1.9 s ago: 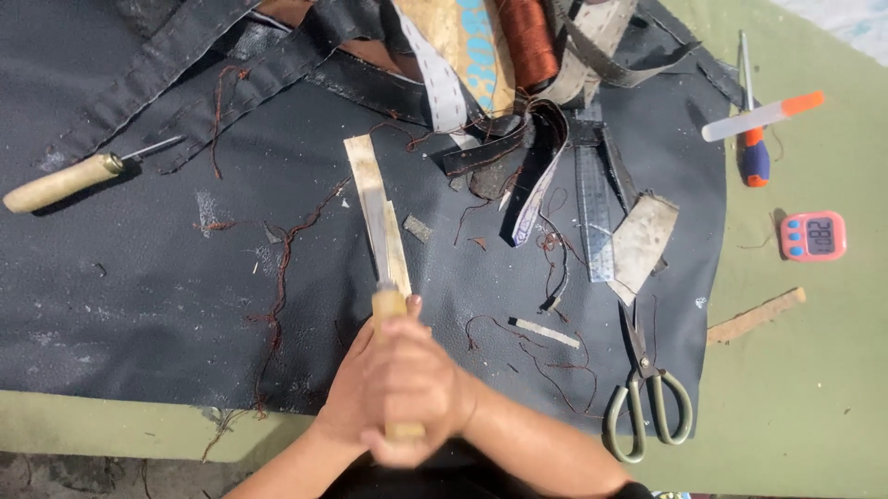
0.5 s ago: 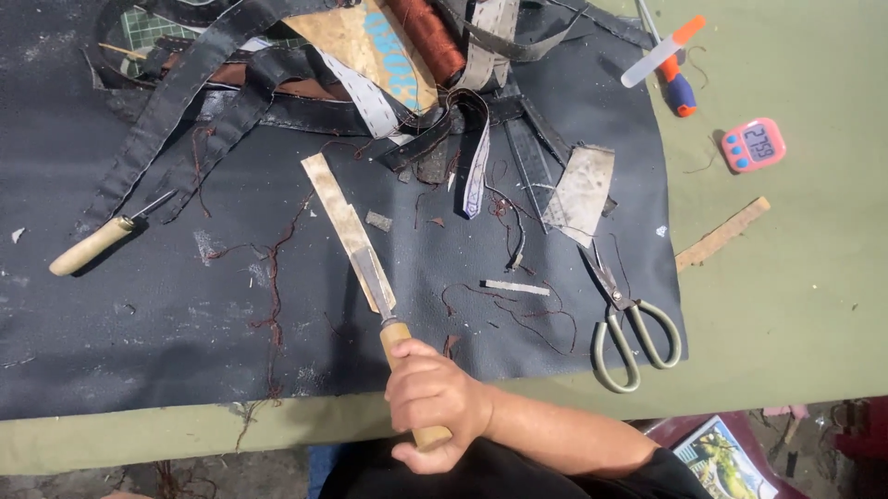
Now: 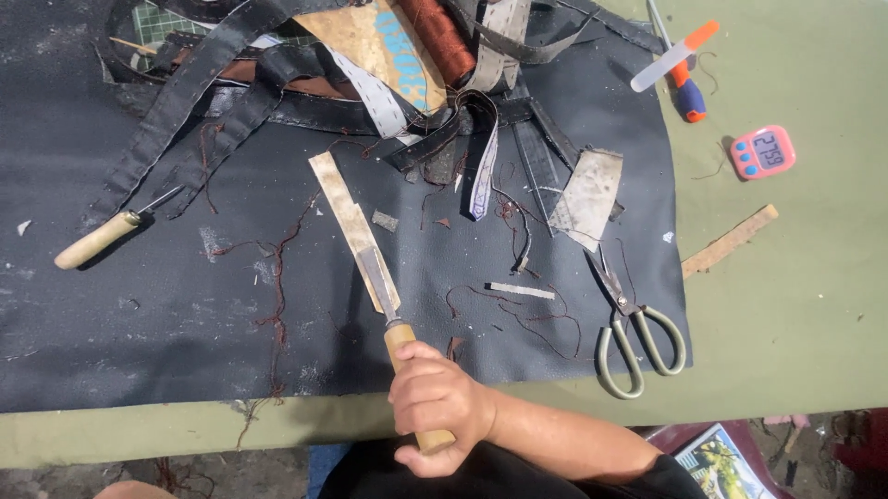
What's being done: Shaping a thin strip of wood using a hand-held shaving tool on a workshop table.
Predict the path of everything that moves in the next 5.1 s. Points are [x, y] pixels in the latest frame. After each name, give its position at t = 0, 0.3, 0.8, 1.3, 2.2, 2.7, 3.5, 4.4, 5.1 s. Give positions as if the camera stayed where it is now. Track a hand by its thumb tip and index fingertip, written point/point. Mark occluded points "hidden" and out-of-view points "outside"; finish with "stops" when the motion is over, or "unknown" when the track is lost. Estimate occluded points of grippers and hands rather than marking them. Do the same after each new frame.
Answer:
wooden-handled chisel: [402, 344] [402, 343] [404, 344] [401, 346] [381, 304] [394, 326] [414, 343] [407, 302] [416, 306]
thin pale wood strip: [355, 231] [355, 231] [355, 231] [338, 221] [342, 220] [347, 219] [346, 219] [321, 206] [321, 209]
right hand: [398, 455]/[404, 432] [398, 456]/[406, 434] [412, 452]/[416, 430] [410, 452]/[418, 432] [383, 405]/[392, 385] [398, 423]/[406, 403] [421, 436]/[421, 410] [426, 393]/[425, 375] [443, 392]/[436, 370]

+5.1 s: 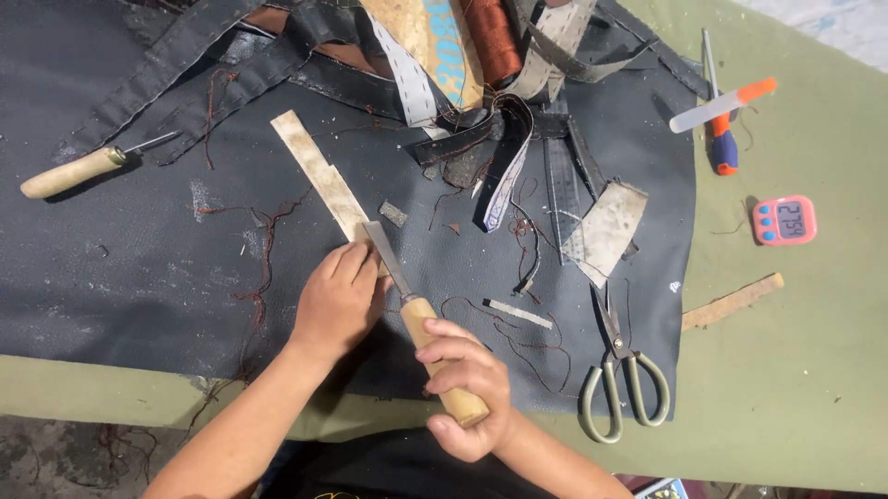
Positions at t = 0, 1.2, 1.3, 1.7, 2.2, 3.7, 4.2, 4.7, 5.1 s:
wooden-handled chisel: [420, 319] [398, 289] [400, 290] [398, 282] [391, 286] [389, 284] [387, 288] [382, 270] [375, 260]
thin pale wood strip: [332, 189] [355, 206] [354, 207] [353, 202] stops
left hand: [386, 277]/[376, 253] [392, 316]/[388, 291] [389, 310]/[384, 297] [385, 315]/[391, 282] [384, 320]/[389, 283] [385, 310]/[391, 284] [389, 307]/[389, 290] [394, 315]/[390, 292] [393, 313]/[388, 290]
right hand: [434, 419]/[429, 391] [395, 376]/[396, 368] [398, 379]/[398, 369] [402, 370]/[400, 359] [393, 374]/[393, 367] [390, 371]/[390, 364] [385, 376]/[387, 367] [375, 359]/[382, 348] [363, 352]/[371, 342]

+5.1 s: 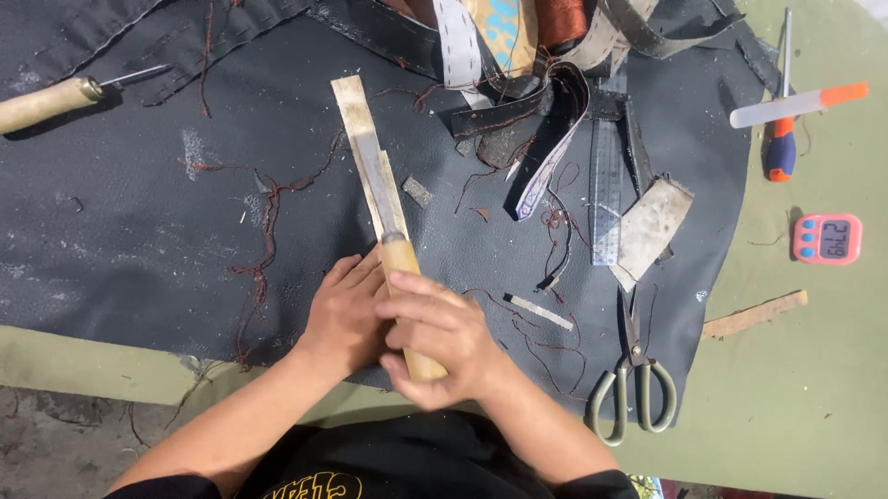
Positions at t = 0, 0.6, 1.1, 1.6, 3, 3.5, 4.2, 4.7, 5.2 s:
wooden-handled chisel: [400, 254] [402, 262] [403, 263] [418, 284] [422, 316] [430, 328] [424, 316] [418, 300] [416, 292]
thin pale wood strip: [372, 168] [369, 164] [371, 167] [373, 171] [394, 244] [391, 237] stops
left hand: [406, 302]/[402, 277] [400, 297]/[402, 275] [395, 291]/[400, 279] [406, 297]/[402, 276] [414, 328]/[411, 277] [417, 327]/[409, 280] [419, 330]/[410, 271] [408, 333]/[411, 270] [410, 331]/[409, 272]
right hand: [381, 361]/[389, 349] [392, 358]/[396, 354] [392, 362]/[395, 357] [410, 388]/[414, 369] [419, 420]/[416, 409] [426, 430]/[425, 418] [421, 418]/[419, 407] [418, 400]/[416, 390] [409, 389]/[411, 383]

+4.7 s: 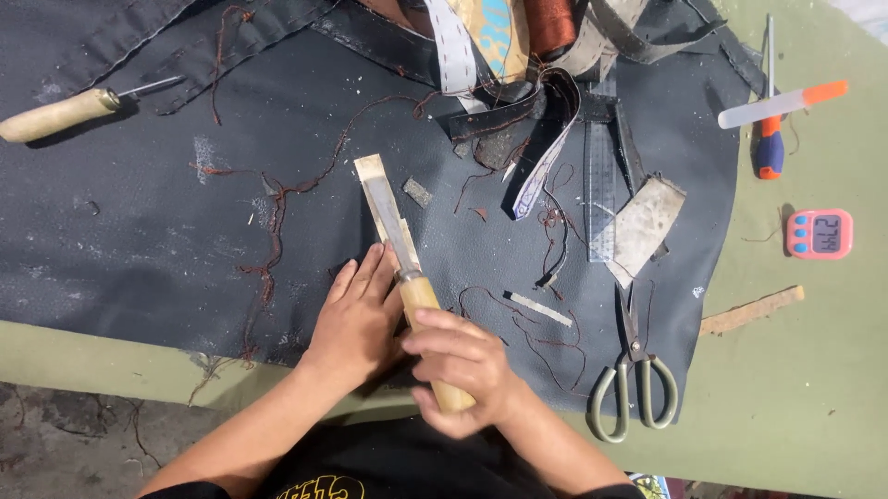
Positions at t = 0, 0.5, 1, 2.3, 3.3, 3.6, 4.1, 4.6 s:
wooden-handled chisel: [418, 292] [416, 286] [412, 278] [418, 287] [437, 301] [437, 325] [429, 307] [422, 299]
right hand: [418, 388]/[417, 379] [410, 378]/[411, 372] [403, 371]/[406, 366] [410, 382]/[413, 377] [434, 399]/[437, 386] [435, 426]/[437, 415] [425, 405]/[430, 398] [419, 399]/[422, 389]

